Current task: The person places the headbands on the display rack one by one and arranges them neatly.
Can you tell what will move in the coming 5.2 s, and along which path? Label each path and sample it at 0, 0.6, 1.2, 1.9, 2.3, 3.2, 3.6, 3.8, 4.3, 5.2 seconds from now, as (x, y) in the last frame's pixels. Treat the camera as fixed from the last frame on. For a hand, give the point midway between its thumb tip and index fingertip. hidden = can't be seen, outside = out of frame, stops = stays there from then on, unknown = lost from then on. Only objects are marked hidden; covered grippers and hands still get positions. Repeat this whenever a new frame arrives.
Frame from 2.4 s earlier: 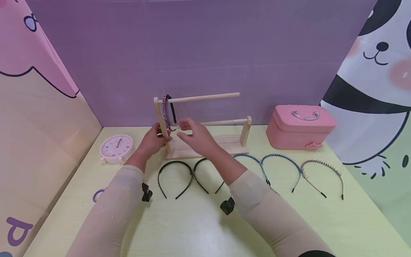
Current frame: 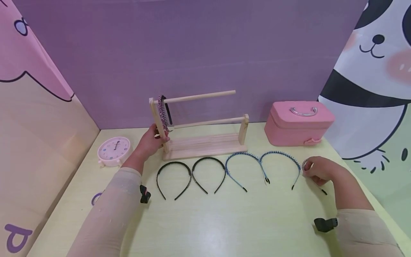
light pink toothed headband: (318, 173) (323, 168) (304, 153) (271, 135) (263, 118) (241, 95) (219, 96) (210, 100) (187, 105) (176, 113)
right hand: (308, 172) (314, 163) (306, 151) (283, 144) (274, 132) (250, 112) (229, 114) (219, 116) (198, 121) (189, 127)

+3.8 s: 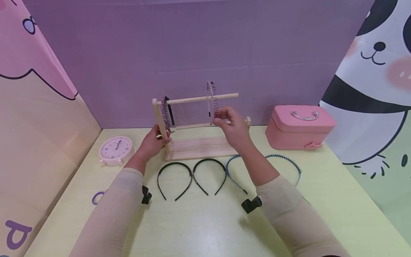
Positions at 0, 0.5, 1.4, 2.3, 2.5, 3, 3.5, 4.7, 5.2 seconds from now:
light pink toothed headband: (213, 101) (190, 106) (178, 114) stops
blue toothed headband: (283, 168) (283, 168) (283, 168) (283, 168) (283, 168) (283, 168) (279, 166) (277, 169) (274, 157)
right hand: (222, 118) (200, 123) (191, 128) (229, 129) (239, 130) (264, 143) (271, 157) (272, 163) (273, 150)

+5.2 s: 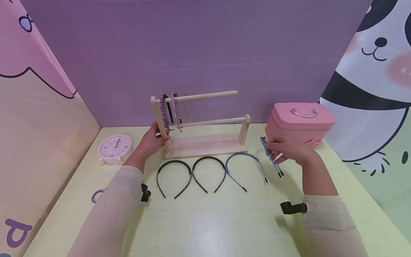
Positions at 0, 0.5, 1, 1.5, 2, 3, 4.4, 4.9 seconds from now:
blue toothed headband: (271, 155) (261, 135) (259, 111) (254, 97) (236, 92) (192, 106) (187, 110) (187, 110)
right hand: (272, 148) (272, 136) (271, 122) (266, 113) (249, 109) (207, 118) (225, 130) (233, 157)

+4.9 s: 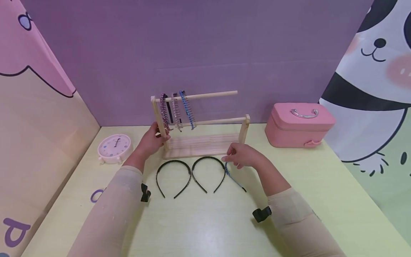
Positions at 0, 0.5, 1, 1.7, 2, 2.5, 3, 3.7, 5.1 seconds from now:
blue toothed headband: (242, 168) (240, 172) (246, 171) (259, 145) (253, 131) (256, 105) (245, 86) (203, 98) (200, 110)
right hand: (233, 156) (236, 168) (243, 164) (260, 139) (263, 129) (266, 112) (256, 100) (220, 109) (208, 144)

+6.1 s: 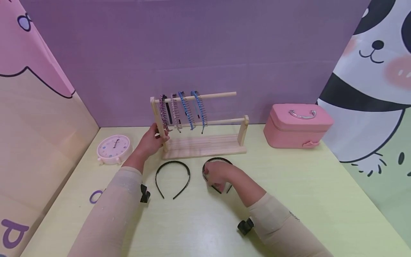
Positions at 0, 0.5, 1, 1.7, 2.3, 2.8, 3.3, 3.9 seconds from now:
black headband with silver beads: (218, 173) (213, 182) (224, 178) (234, 164) (256, 138) (254, 113) (247, 90) (218, 101)
right hand: (215, 178) (216, 177) (221, 176) (231, 163) (259, 132) (262, 114) (254, 100) (227, 110)

